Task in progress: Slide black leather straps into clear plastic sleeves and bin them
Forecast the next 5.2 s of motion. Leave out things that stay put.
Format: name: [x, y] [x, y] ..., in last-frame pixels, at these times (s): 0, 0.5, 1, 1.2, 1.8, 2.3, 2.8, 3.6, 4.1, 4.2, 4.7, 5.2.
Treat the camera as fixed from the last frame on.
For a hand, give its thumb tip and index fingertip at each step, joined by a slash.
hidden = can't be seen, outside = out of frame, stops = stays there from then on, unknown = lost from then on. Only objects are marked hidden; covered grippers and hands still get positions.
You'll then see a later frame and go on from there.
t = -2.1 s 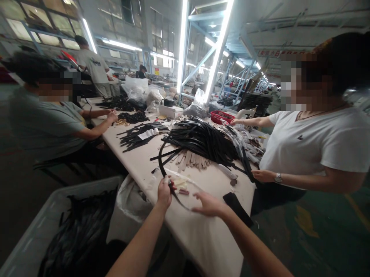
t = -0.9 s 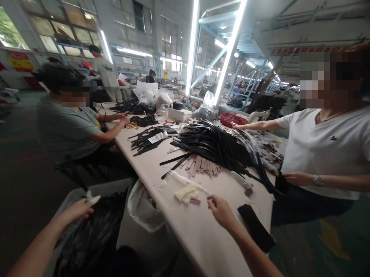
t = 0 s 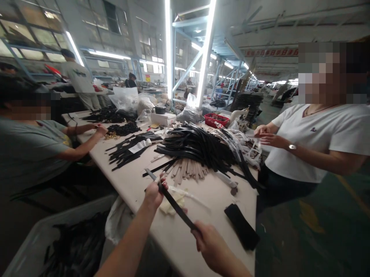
black leather strap: [172, 202] [219, 265] [231, 273] [226, 274] [216, 268] [234, 244] [236, 197] [258, 223] [267, 219] [263, 218] [224, 202] [268, 217]
clear plastic sleeve: [191, 197] [191, 197] [191, 197] [191, 195] [185, 203] [183, 162] [191, 146] [194, 146] [201, 148] [201, 145] [185, 146] [215, 151]
left hand: [165, 180]/[165, 176] [223, 222]/[222, 231] [211, 226]/[210, 227] [207, 226]/[207, 226] [202, 213]/[203, 214] [191, 185]/[193, 190] [199, 171]/[202, 178] [201, 170]/[205, 179] [205, 172]/[209, 181] [207, 170]/[210, 180] [196, 173]/[197, 181] [216, 177]/[217, 185]
right hand: [190, 230]/[188, 233] [222, 219]/[215, 217] [216, 206]/[217, 205] [215, 208]/[213, 208] [204, 210]/[203, 216] [209, 194]/[208, 207] [222, 177]/[219, 193] [209, 181]/[210, 195] [213, 185]/[215, 199] [211, 183]/[213, 199] [211, 192]/[213, 210] [229, 188]/[231, 206]

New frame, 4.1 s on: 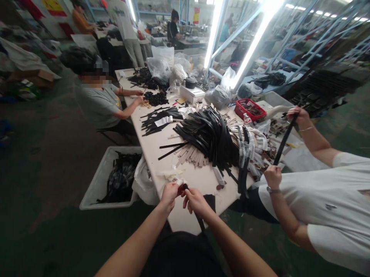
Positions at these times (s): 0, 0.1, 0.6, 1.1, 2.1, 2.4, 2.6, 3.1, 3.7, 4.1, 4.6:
black leather strap: [201, 222] [199, 221] [184, 202] [203, 222] [177, 198] [171, 196] [169, 196] [164, 180] [172, 191] [172, 192] [171, 185]
clear plastic sleeve: [175, 175] [176, 174] [170, 170] [181, 180] [165, 166] [162, 167] [164, 167] [156, 154] [164, 169] [166, 173] [169, 182]
left hand: [183, 180]/[184, 184] [184, 179]/[185, 185] [177, 177]/[179, 180] [188, 186]/[188, 189] [173, 178]/[175, 181] [170, 182]/[173, 188] [168, 175]/[173, 180] [163, 168]/[168, 177] [172, 178]/[174, 179] [169, 179]/[175, 183] [166, 150]/[168, 151]
right hand: [185, 189]/[182, 196] [184, 187]/[182, 195] [179, 194]/[178, 202] [191, 197]/[189, 204] [174, 192]/[173, 199] [168, 193]/[168, 199] [168, 198]/[167, 205] [163, 183]/[161, 191] [171, 193]/[169, 201] [173, 198]/[171, 206] [180, 207]/[183, 204]

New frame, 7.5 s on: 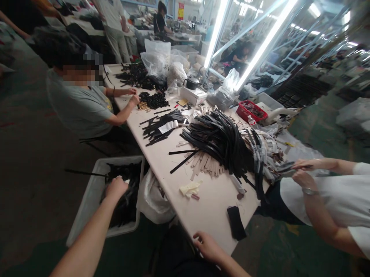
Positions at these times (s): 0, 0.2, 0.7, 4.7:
black leather strap: [183, 162] [183, 162] [191, 152] [194, 195]
right hand: [196, 242]/[193, 240] [196, 239]/[192, 237] [206, 211]/[203, 206] [185, 158]/[185, 158]

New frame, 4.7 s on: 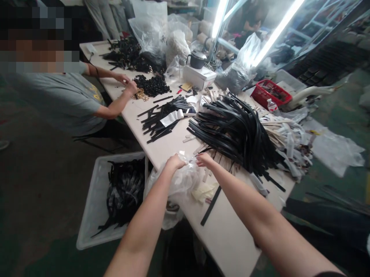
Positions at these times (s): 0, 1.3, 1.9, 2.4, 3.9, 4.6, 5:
black leather strap: [211, 205] [278, 187] outside outside [265, 252] [259, 259] outside
clear plastic sleeve: hidden hidden [262, 218] [254, 217] [252, 210] [240, 208] [245, 216]
right hand: [196, 158]/[196, 157] [278, 192]/[271, 184] [285, 235]/[273, 231] [302, 253]/[279, 252] [269, 249]/[255, 252] [267, 255]/[255, 260] [266, 261]/[260, 272]

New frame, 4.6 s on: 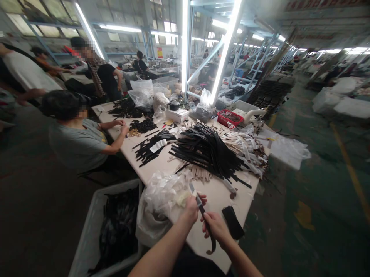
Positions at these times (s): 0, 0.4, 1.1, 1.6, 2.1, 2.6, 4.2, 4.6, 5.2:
black leather strap: [206, 220] [213, 233] [211, 228] [208, 224] [209, 226] [211, 234] hidden [118, 192] hidden
clear plastic sleeve: [194, 191] [197, 195] [192, 200] [190, 203] [192, 203] [192, 206] hidden [118, 192] hidden
left hand: [200, 195]/[202, 197] [203, 203]/[206, 207] [205, 211]/[209, 214] [202, 210]/[207, 213] [208, 217]/[211, 221] [212, 224]/[215, 228] unknown
right hand: [203, 209]/[201, 218] [203, 213]/[204, 225] [210, 223]/[210, 233] [207, 224]/[208, 235] [206, 224]/[210, 238] [212, 221]/[214, 229] [184, 170]/[184, 167] [189, 199]/[189, 199] [189, 171]/[190, 171]

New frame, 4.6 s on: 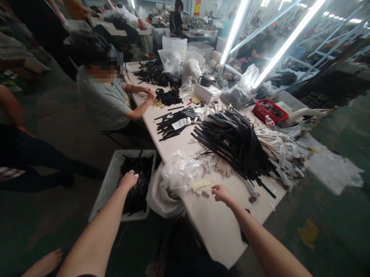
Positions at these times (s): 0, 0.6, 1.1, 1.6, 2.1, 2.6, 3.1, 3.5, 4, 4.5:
clear plastic sleeve: hidden [208, 171] [225, 176] [219, 160] [230, 184] [227, 197] [224, 181] [228, 180] [252, 190] [250, 193]
black leather strap: hidden hidden hidden hidden hidden hidden [249, 166] [258, 181] [297, 264] [291, 263]
left hand: [140, 175]/[138, 172] [202, 195]/[205, 191] [227, 176]/[229, 177] [217, 148]/[215, 151] unknown
right hand: [211, 190]/[210, 190] [213, 159]/[214, 160] [228, 173]/[226, 178] [238, 200]/[237, 204] [233, 192]/[230, 196] [226, 185]/[223, 189] [249, 174]/[246, 172] [291, 191]/[279, 188] [275, 208]/[268, 217] [274, 213]/[267, 222]

